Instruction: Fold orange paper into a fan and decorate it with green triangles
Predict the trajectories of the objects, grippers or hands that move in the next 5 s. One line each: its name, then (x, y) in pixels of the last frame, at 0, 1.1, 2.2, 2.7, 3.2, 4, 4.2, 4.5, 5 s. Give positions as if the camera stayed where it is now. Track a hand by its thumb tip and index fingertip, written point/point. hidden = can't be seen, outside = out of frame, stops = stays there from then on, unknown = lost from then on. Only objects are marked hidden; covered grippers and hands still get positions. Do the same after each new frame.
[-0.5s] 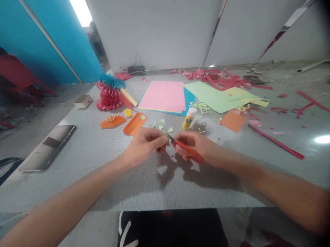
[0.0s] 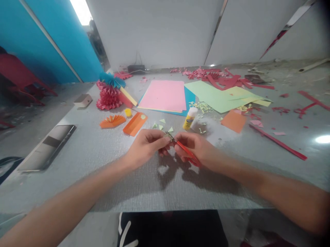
left hand: (173, 139)/(170, 150) (168, 134)/(164, 143) (167, 136)/(164, 144) (167, 139)/(162, 146) (169, 140)/(165, 147) (171, 140)/(168, 150) (171, 140)/(169, 151) (171, 140)/(169, 150) (169, 137)/(166, 146)

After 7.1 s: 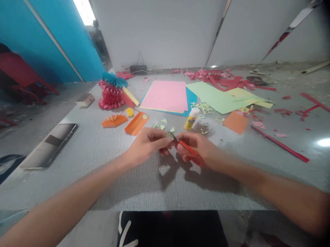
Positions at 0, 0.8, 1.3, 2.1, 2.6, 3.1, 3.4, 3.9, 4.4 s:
left hand: (175, 141)/(171, 149) (174, 141)/(171, 150) (172, 137)/(169, 147) (169, 136)/(165, 144) (169, 133)/(166, 142) (169, 140)/(166, 145) (169, 141)/(166, 146) (174, 139)/(171, 146) (174, 138)/(171, 147)
right hand: (172, 151)/(179, 148) (172, 153)/(179, 148) (172, 147)/(178, 148) (171, 151)/(180, 148) (172, 152)/(180, 148) (172, 157)/(180, 151) (173, 158)/(181, 151) (172, 151)/(179, 148) (170, 152)/(178, 148)

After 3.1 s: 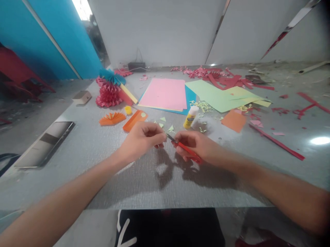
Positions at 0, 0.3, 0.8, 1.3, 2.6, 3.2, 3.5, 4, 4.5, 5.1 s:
red-handled scissors: (185, 148) (185, 148) (185, 147) (185, 147) (185, 143) (225, 98) (211, 107) (211, 110) (210, 113) (209, 113)
small rounded green paper piece: (167, 134) (167, 136) (170, 134) (170, 135) (169, 137) (167, 148) stops
folded orange paper strip: (135, 120) (135, 120) (135, 120) (135, 120) (135, 120) (135, 120) (135, 120) (135, 120) (139, 119) (144, 121)
left hand: (167, 138)/(164, 143) (168, 139)/(164, 145) (173, 138)/(170, 145) (173, 136)/(170, 146) (170, 138)/(166, 146) (160, 142)/(164, 147) (147, 121)/(152, 124) (129, 110)/(133, 108) (134, 120)/(140, 121) (141, 119)/(144, 121)
right hand: (171, 156)/(178, 149) (171, 157)/(180, 150) (171, 149)/(177, 146) (169, 151)/(177, 147) (172, 144)/(180, 144) (214, 94)/(223, 97) (206, 104)/(213, 105) (207, 109)/(211, 109) (207, 113)/(209, 112) (206, 116)/(206, 112)

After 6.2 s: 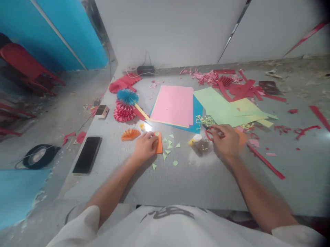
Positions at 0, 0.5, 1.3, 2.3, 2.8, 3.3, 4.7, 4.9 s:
folded orange paper strip: (158, 143) (161, 144) (170, 151) (167, 152) (168, 152) (171, 152) stops
yellow and white glue stick: (195, 140) (195, 139) (197, 141) (175, 150) (177, 149) (183, 145) (179, 147) (185, 144)
left hand: (155, 140)/(158, 140) (158, 140)/(158, 138) (168, 150)/(167, 149) stops
right hand: (213, 130)/(210, 126) (190, 146)/(190, 135) (193, 142)/(195, 137) (170, 151)/(173, 151) (172, 151)/(176, 152) (176, 146)/(179, 148) (173, 149)/(176, 150) (179, 146)/(183, 148)

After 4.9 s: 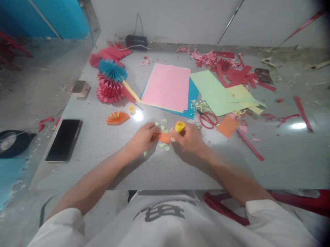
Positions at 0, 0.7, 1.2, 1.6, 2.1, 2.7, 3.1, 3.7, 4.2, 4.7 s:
folded orange paper strip: (163, 138) (170, 144) (162, 139) (162, 139) (158, 136) (160, 135) (159, 134) (159, 134) (163, 136) (162, 136)
yellow and white glue stick: (179, 128) (183, 130) (192, 126) (186, 130) (174, 133) (177, 133) (189, 127) (193, 121) (188, 123) (188, 123)
left hand: (158, 134)/(159, 136) (174, 142)/(170, 146) (154, 127)/(157, 128) (145, 117)/(144, 122) (143, 119)/(147, 116) (152, 130)/(154, 123) (144, 118)/(144, 119) (142, 114)/(140, 119) (156, 133)/(160, 133) (155, 135)/(158, 135)
right hand: (172, 130)/(176, 133) (185, 123)/(183, 125) (191, 119)/(191, 121) (181, 127)/(182, 127) (167, 136)/(169, 135) (170, 136)/(174, 136) (193, 123)/(190, 125) (190, 121)/(200, 116) (185, 126)/(195, 115) (172, 151)/(168, 148)

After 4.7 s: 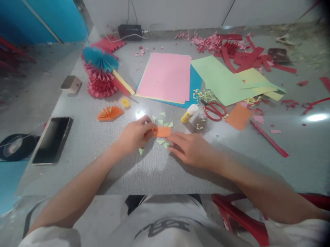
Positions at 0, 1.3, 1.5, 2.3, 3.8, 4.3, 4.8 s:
small rounded green paper piece: (167, 145) (170, 134) (170, 134) (169, 134) (169, 135) (169, 134) hidden
folded orange paper strip: (160, 132) (162, 137) (163, 137) (162, 138) stops
left hand: (152, 131)/(155, 131) (155, 137)/(158, 135) (156, 137)/(158, 135) (157, 137)/(158, 135) (157, 138)/(160, 138) (160, 144)/(160, 140) (154, 138)/(155, 138)
right hand: (171, 148)/(167, 145) (171, 133)/(174, 137) (170, 132)/(172, 136) (170, 132)/(175, 131) (174, 140)/(167, 139) (174, 138)/(166, 134) (172, 139)/(166, 140)

